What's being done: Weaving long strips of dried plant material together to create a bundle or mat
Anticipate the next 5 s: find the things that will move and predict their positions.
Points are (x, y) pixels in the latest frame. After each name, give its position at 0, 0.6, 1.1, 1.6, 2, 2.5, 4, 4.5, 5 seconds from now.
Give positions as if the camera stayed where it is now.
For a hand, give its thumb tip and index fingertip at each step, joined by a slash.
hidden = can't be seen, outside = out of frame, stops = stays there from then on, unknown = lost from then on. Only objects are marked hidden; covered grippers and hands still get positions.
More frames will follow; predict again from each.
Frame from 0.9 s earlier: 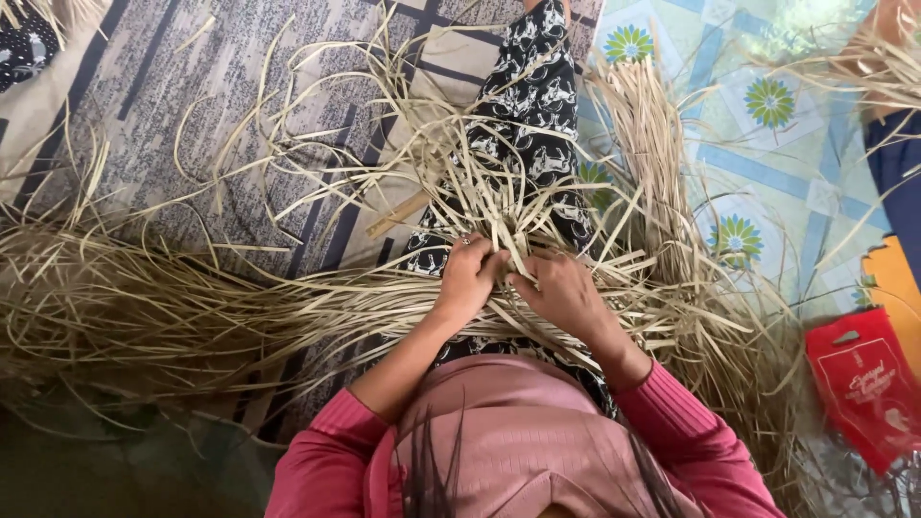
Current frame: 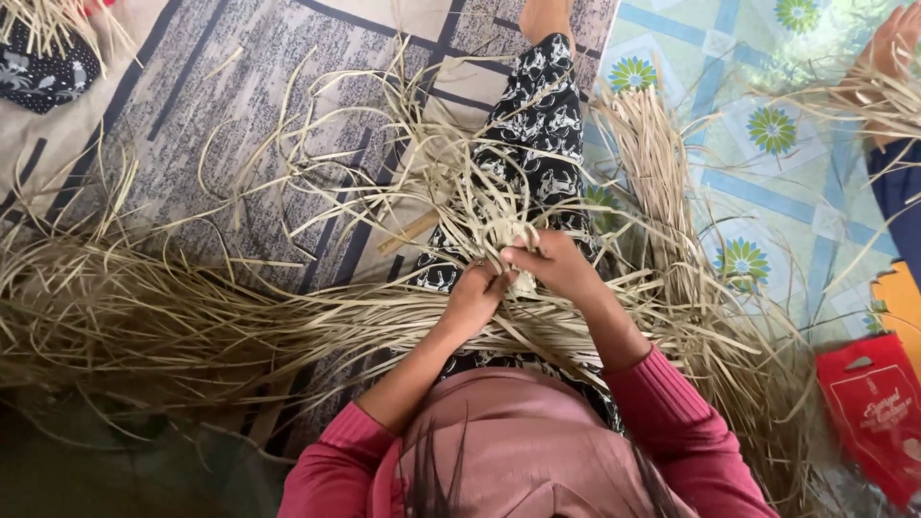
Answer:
left hand: (514, 277)/(509, 290) (515, 275)/(502, 277) (518, 278)/(504, 285) (517, 272)/(504, 291) (515, 268)/(506, 279) (512, 252)/(494, 249) (78, 232)/(24, 205) (510, 233)/(494, 227) (497, 216)/(484, 240)
right hand: (508, 251)/(514, 263) (520, 285)/(540, 281) (517, 267)/(515, 272) (554, 232)/(554, 223) (527, 287)/(543, 275) (514, 282)/(510, 281) (515, 277)/(513, 249) (524, 271)/(539, 230) (649, 286)/(637, 290)

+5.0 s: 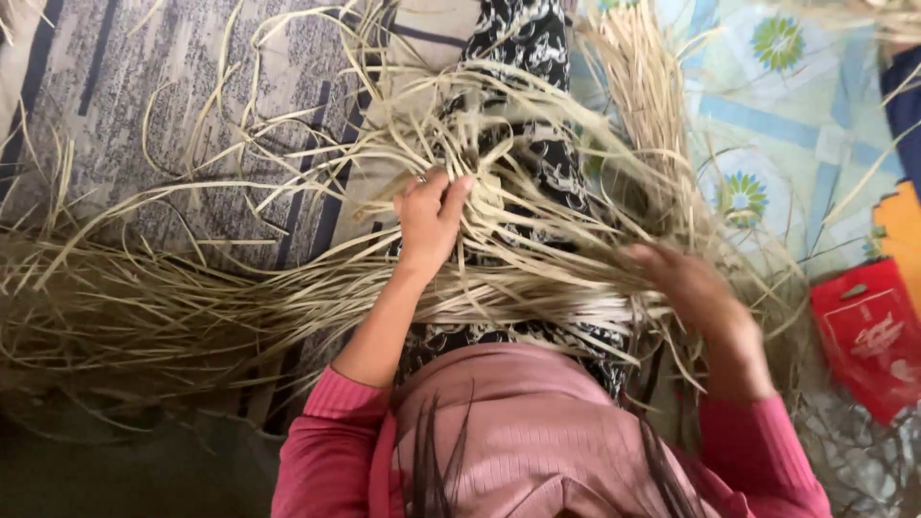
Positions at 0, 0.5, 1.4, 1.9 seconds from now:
woven straw piece with long loose strips: (479, 201) (503, 229) (481, 221) (482, 223)
left hand: (474, 181)/(462, 208) (508, 203)/(483, 181) (394, 120)/(419, 102) (499, 195)/(513, 158)
right hand: (638, 251)/(625, 254) (525, 282)/(539, 239) (541, 216)/(532, 196) (526, 195)/(527, 191)

